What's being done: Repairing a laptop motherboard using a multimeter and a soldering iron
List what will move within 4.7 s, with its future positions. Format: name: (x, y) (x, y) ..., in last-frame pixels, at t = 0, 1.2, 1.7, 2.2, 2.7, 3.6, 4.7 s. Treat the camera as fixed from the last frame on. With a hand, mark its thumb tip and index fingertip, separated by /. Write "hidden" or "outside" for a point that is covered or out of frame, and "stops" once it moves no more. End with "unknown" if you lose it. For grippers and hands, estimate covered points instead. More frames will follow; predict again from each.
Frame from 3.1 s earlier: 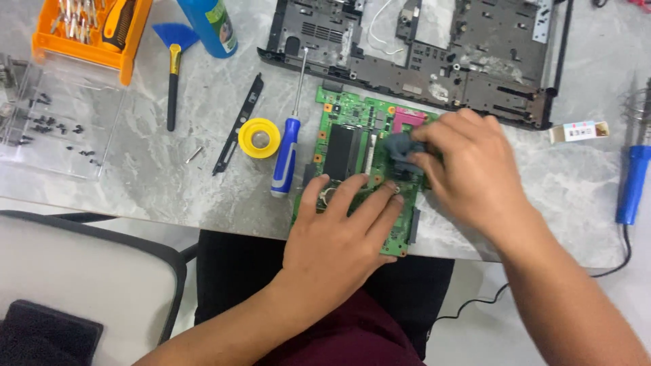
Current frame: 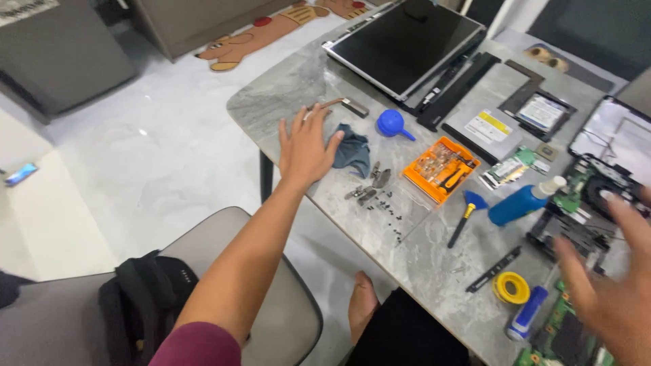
copper-pipe heatsink: (334, 103) (326, 105) (286, 123) (414, 275) outside outside outside
left hand: (341, 134)/(327, 111) (322, 113)/(309, 99) (287, 111)/(296, 106) (411, 274)/(400, 251) outside outside outside

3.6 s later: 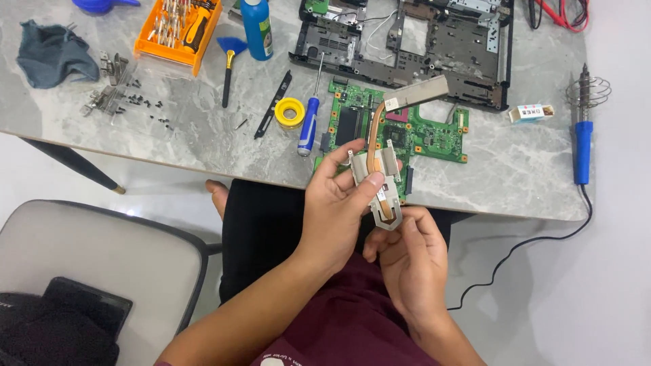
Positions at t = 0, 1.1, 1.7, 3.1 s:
copper-pipe heatsink: (376, 147) (520, 158) (514, 173) (517, 159)
left hand: (379, 176)/(364, 145) (348, 206)/(324, 169) (332, 207)/(321, 168) (333, 207)/(324, 171)
right hand: (409, 220)/(393, 221) (519, 215)/(524, 215) (518, 220)/(521, 223) (586, 206)/(596, 208)

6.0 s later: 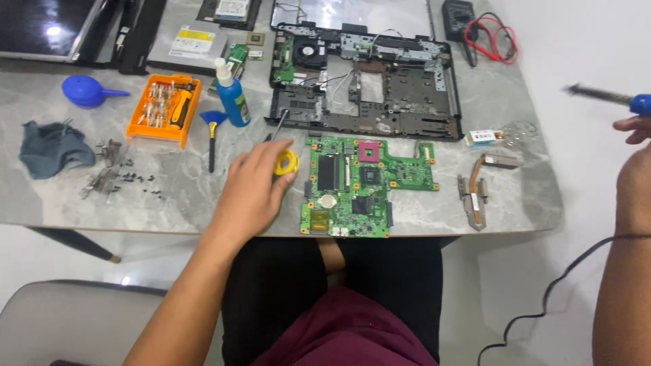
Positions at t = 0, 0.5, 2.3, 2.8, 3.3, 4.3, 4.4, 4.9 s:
blue soldering iron: hidden (474, 135) (414, 117) hidden hidden (391, 139) (392, 142) (384, 142)
yellow solder spool: (285, 163) (335, 173) (273, 110) hidden hidden hidden hidden hidden
left hand: (292, 175)/(292, 142) (314, 182)/(322, 137) (284, 112)/(282, 110) (290, 124)/(290, 119) (297, 129)/(300, 124) (298, 134)/(303, 131) stops

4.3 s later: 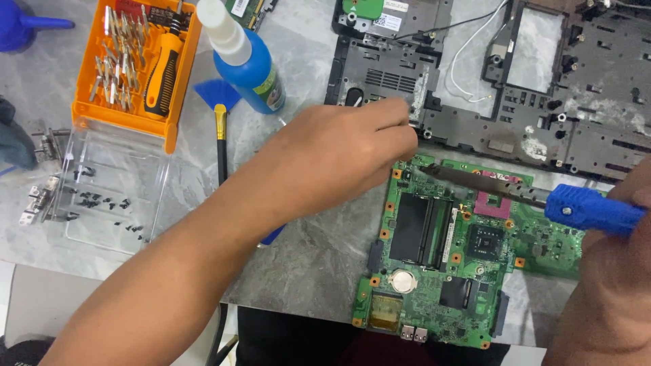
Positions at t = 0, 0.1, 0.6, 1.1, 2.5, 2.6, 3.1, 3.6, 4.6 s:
blue soldering iron: (566, 205) (562, 208) (557, 213) (557, 255) (498, 296) (497, 296) (504, 296) (541, 297) outside
left hand: (379, 150)/(391, 150) (378, 149)/(390, 151) (376, 151)/(389, 153) (379, 150)/(389, 160) (374, 154)/(391, 154) (375, 154)/(392, 153) (375, 153)/(392, 154) (372, 155)/(390, 155) (386, 165)/(392, 161)
right hand: outside/(618, 219) outside/(620, 220) outside/(619, 222) (635, 272)/outside (511, 335)/(543, 343) (512, 336)/(545, 343) (517, 339)/(554, 346) (570, 342)/(619, 352) outside

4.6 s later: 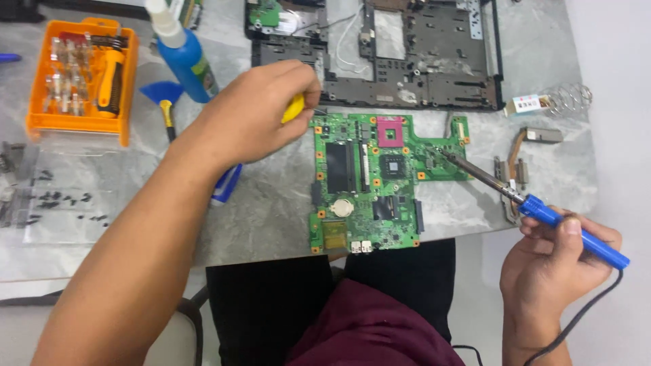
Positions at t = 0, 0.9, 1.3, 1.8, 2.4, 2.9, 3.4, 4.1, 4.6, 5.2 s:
blue soldering iron: (535, 208) (507, 216) (508, 217) (508, 215) (505, 216) (505, 216) (507, 217) (521, 204) (512, 204) (508, 204)
right hand: (567, 221)/(579, 224) (533, 235)/(555, 233) (536, 238)/(556, 234) (538, 239)/(556, 230) (535, 239)/(552, 232) (533, 238)/(553, 233) (535, 240)/(553, 234) (544, 222)/(564, 219) (534, 222)/(560, 218) (529, 224)/(558, 219)

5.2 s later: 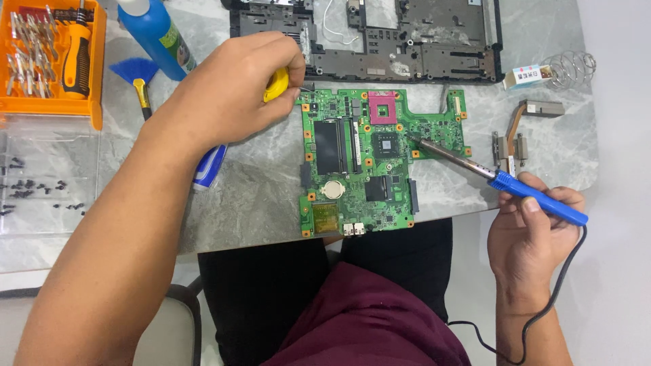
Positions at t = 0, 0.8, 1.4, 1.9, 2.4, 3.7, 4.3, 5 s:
right hand: (525, 201)/(554, 195) (527, 201)/(555, 196) (526, 201)/(555, 196) (526, 203)/(556, 199) (526, 203)/(556, 198) (526, 202)/(556, 198) (526, 202)/(556, 197) (540, 200)/(568, 196)

